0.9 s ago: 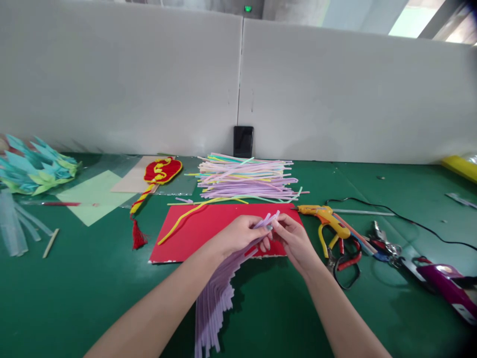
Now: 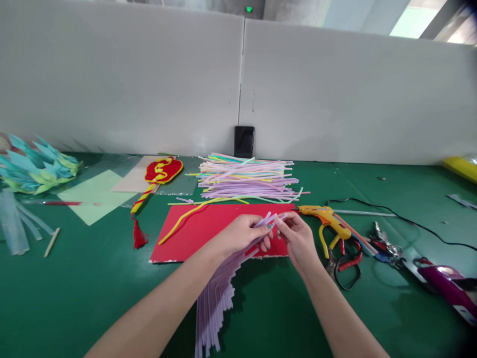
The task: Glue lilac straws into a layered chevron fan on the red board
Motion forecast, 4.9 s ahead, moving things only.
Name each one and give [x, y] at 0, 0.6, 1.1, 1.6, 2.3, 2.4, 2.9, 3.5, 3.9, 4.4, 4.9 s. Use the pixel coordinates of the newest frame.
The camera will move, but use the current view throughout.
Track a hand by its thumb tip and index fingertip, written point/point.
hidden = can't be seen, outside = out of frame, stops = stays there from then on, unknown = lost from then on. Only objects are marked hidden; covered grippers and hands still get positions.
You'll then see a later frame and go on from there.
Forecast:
lilac chevron fan: [219, 281] [220, 281] [218, 282] [218, 283] [218, 283] [217, 283] [223, 279] [230, 270] [233, 265] [247, 152] [242, 220]
left hand: [274, 228]/[270, 237] [273, 227]/[270, 235] [273, 230]/[271, 237] [273, 231]/[271, 236] [270, 230]/[271, 238] [271, 231]/[272, 239] [273, 224]/[272, 236] [268, 222]/[268, 228] [259, 238]/[253, 238] [223, 185]/[225, 178] [265, 243]/[270, 232]
right hand: [277, 219]/[280, 220] [281, 216]/[284, 220] [279, 217]/[282, 221] [278, 217]/[280, 221] [279, 218]/[280, 221] [278, 218]/[280, 221] [284, 215]/[287, 218] [284, 214]/[284, 220] [287, 211]/[285, 217] [294, 207]/[278, 214] [276, 216]/[275, 214]

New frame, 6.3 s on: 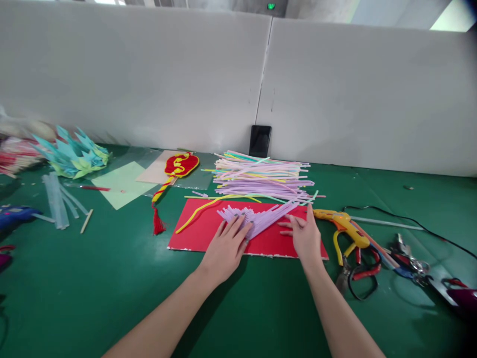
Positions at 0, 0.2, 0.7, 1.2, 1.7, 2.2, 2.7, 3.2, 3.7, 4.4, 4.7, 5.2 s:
single lilac straw: hidden hidden hidden hidden hidden hidden [244, 168] [249, 169] [249, 202] [303, 226] [293, 231] [274, 229]
right hand: [289, 215]/[308, 202] [284, 219]/[289, 207] [259, 238]/[265, 216] [260, 239]/[265, 218] unknown

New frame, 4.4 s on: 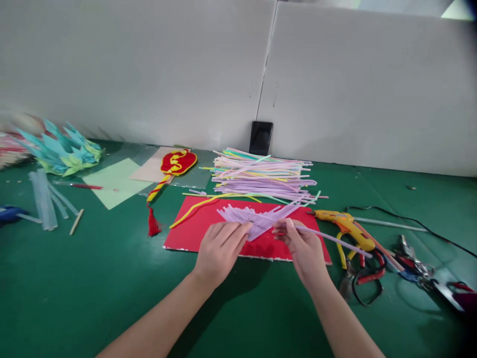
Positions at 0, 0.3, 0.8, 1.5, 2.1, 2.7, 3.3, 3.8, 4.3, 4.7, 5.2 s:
single lilac straw: [307, 230] [297, 234] [277, 231] [275, 236] [266, 235] [270, 231] [265, 239] stops
left hand: [245, 236]/[251, 226] [250, 242]/[256, 229] [248, 242]/[253, 236] [250, 242]/[250, 237] [250, 244]/[254, 241] [248, 241]/[250, 233] [253, 243]/[255, 253] [253, 247]/[257, 240] [251, 248]/[252, 226] [246, 244]/[247, 224] [251, 244]/[247, 220]
right hand: [288, 222]/[280, 223] [275, 229]/[267, 231] [273, 229]/[272, 229] [270, 235]/[270, 239] [279, 226]/[277, 231] [282, 224]/[280, 229] [276, 227]/[275, 234] [269, 228]/[271, 235] [262, 231]/[263, 238] [260, 229]/[261, 236] [264, 226]/[266, 234]

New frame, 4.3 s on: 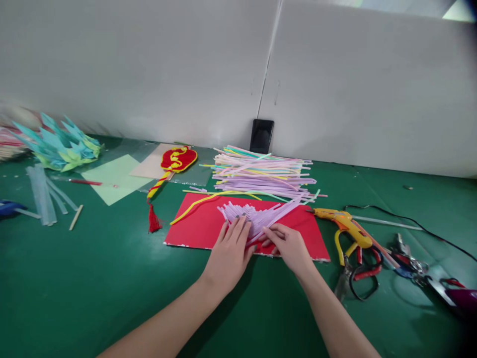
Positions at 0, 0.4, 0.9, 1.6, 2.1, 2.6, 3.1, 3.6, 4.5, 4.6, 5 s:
left hand: [251, 244]/[252, 223] [246, 240]/[248, 221] [251, 241]/[247, 217] [256, 249]/[259, 227] [251, 243]/[259, 227] [249, 241]/[258, 227] [250, 243]/[254, 231] [252, 242]/[254, 242] [245, 234]/[244, 239] [247, 235]/[247, 238] [245, 236]/[251, 239]
right hand: [262, 228]/[263, 235] [261, 226]/[261, 233] [264, 223]/[266, 231] [268, 222]/[271, 228] [270, 219]/[270, 223] [266, 225]/[267, 222] [265, 235]/[261, 235] stops

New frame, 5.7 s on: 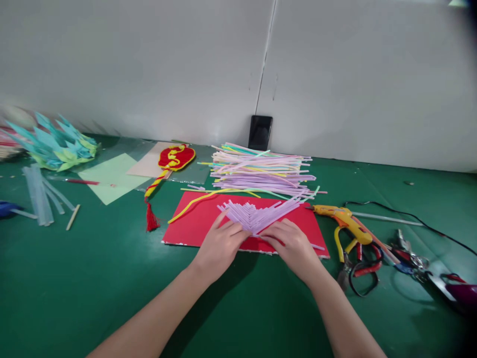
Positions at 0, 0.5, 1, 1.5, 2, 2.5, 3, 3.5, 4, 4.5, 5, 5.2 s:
single lilac straw: [254, 236] [253, 237] [253, 240] [255, 249] [255, 255] [253, 244] [250, 234] [251, 236] [253, 227] [261, 229] [262, 236] [261, 237]
left hand: [244, 236]/[254, 235] [247, 237]/[253, 234] [248, 240]/[252, 240] [253, 252]/[253, 255] [252, 260]/[253, 263] [247, 246]/[254, 246] [231, 228]/[243, 226] [227, 227]/[236, 227] [228, 221]/[236, 217] [238, 231]/[248, 226] [248, 237]/[251, 238] [249, 237]/[249, 239]
right hand: [264, 236]/[259, 237] [263, 237]/[258, 238] [261, 241]/[254, 240] [261, 248]/[255, 253] [258, 252]/[256, 256] [262, 241]/[257, 242] [262, 232]/[254, 231] [255, 238]/[249, 232] [264, 229]/[261, 235] [262, 229]/[262, 235] [257, 239]/[254, 243] [258, 240]/[253, 242]

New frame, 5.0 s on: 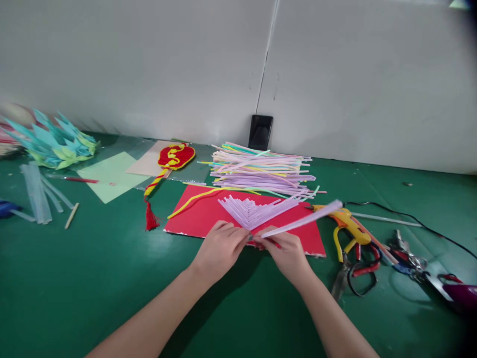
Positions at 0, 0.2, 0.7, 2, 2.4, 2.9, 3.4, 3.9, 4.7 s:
single lilac straw: [262, 236] [260, 237] [269, 229] [271, 225] [273, 225] [261, 229] [250, 237] [252, 232] [251, 231]
left hand: [248, 236]/[250, 237] [249, 237]/[249, 239] [241, 229]/[241, 231] [227, 221]/[231, 216] [224, 217]/[230, 211] [239, 223]/[241, 214] [233, 222]/[236, 223] [238, 228]/[239, 224] [242, 230]/[245, 221]
right hand: [257, 238]/[253, 243] [258, 240]/[252, 242] [272, 229]/[270, 238] [273, 226]/[273, 237] [272, 226]/[273, 235] [259, 226]/[262, 236] [274, 219]/[271, 232] [277, 222]/[274, 220] [266, 225]/[265, 225]

